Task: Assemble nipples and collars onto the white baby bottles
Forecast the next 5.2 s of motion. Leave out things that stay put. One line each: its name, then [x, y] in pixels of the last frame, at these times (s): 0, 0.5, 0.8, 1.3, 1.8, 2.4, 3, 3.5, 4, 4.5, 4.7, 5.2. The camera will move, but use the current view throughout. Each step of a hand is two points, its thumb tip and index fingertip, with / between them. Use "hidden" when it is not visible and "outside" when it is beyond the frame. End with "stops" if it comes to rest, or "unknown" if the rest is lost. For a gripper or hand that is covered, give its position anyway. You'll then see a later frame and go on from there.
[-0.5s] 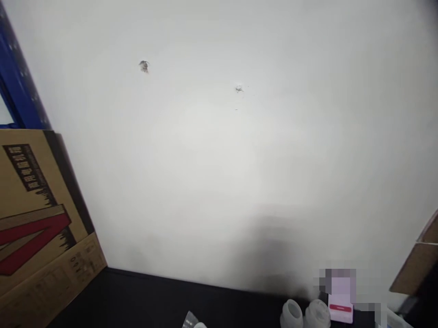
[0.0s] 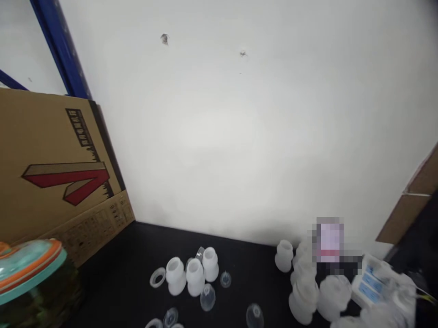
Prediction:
clear silicone nipple: hidden outside outside outside outside outside [253, 318] [249, 307] [252, 312] [254, 315] [253, 314] [254, 311]
translucent collar ring: [177, 326] [177, 326] [177, 326] [177, 326] [177, 326] [177, 326] [177, 326] [177, 326] [177, 326] [177, 326] [177, 326] [186, 321]

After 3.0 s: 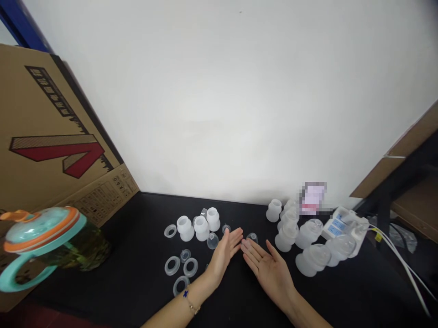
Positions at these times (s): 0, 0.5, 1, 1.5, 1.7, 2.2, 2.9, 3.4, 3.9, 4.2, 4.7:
translucent collar ring: [190, 267] [190, 267] [190, 267] [190, 267] [190, 267] [197, 260] [207, 250] [241, 238] [243, 245] [243, 243] [240, 240]
left hand: [229, 229]/[243, 230] [232, 232]/[247, 234] [245, 248]/[248, 235] [246, 246]/[248, 244] [246, 246]/[249, 243] [234, 246]/[234, 246] [206, 259]/[207, 261] [246, 243]/[244, 230] [247, 251]/[247, 236] [246, 251]/[246, 235] [240, 241]/[243, 233]
right hand: [266, 240]/[248, 239] [261, 254]/[250, 239] [253, 256]/[249, 237] [252, 247]/[246, 247] [251, 249]/[245, 246] stops

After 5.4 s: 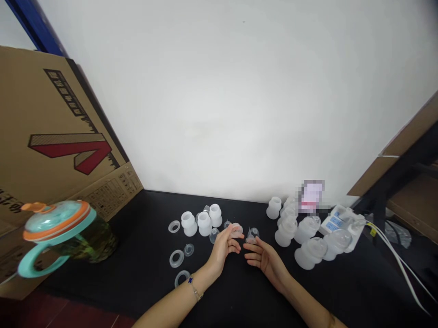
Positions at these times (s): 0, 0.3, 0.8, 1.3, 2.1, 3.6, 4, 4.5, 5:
translucent collar ring: [236, 229] [239, 233] [238, 231] [238, 227] [243, 236] [245, 241] stops
left hand: [233, 225]/[241, 229] [245, 239]/[240, 225] [239, 230]/[239, 229] [236, 226]/[240, 228] [246, 243]/[244, 229] [248, 248]/[250, 233] stops

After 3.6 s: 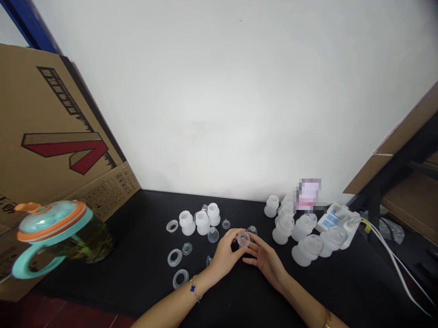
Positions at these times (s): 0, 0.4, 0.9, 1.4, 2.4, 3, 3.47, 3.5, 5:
left hand: [246, 246]/[247, 231] [245, 246]/[247, 232] [245, 246]/[247, 231] [245, 246]/[246, 231] [250, 249]/[245, 230] [248, 246]/[246, 235] [247, 245]/[245, 235] [247, 245]/[245, 234] [243, 233]/[243, 236]
right hand: [254, 236]/[245, 232] [255, 237]/[246, 234] [254, 239]/[246, 234] [254, 239]/[246, 235] [250, 244]/[247, 239] stops

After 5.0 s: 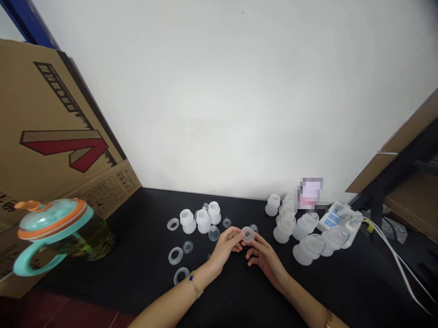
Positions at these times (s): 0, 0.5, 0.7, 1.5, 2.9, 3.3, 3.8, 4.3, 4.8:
clear silicone nipple: [248, 234] [247, 235] [249, 239] [250, 243] [248, 237] stops
translucent collar ring: [248, 234] [247, 235] [249, 239] [250, 244] [248, 239] stops
left hand: [244, 232]/[244, 235] [243, 231]/[243, 235] [246, 235]/[244, 237] [249, 241]/[247, 240] [246, 241]/[245, 237] [247, 243]/[247, 243] [247, 243]/[244, 249] [246, 244]/[243, 250] [245, 243]/[241, 251]
right hand: [251, 239]/[246, 231] [252, 241]/[255, 224] [251, 244]/[248, 232] [246, 248]/[246, 235] [247, 245]/[245, 240] [247, 245]/[245, 242] [248, 245]/[247, 241] [248, 246]/[247, 245] [247, 248]/[248, 248]

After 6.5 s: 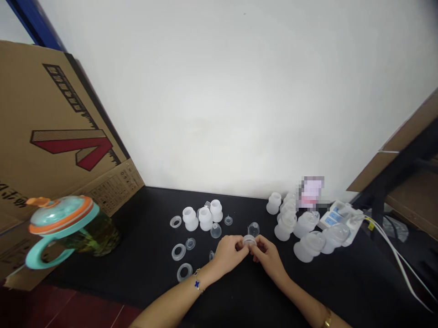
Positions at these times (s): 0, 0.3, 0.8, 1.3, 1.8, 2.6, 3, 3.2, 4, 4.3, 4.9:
right hand: [249, 242]/[252, 250] [248, 245]/[254, 252] [249, 245]/[255, 252] [248, 245]/[253, 252] [248, 244]/[245, 242] [249, 242]/[245, 243] [248, 243]/[248, 246] [248, 243]/[249, 248] [248, 243]/[252, 252] stops

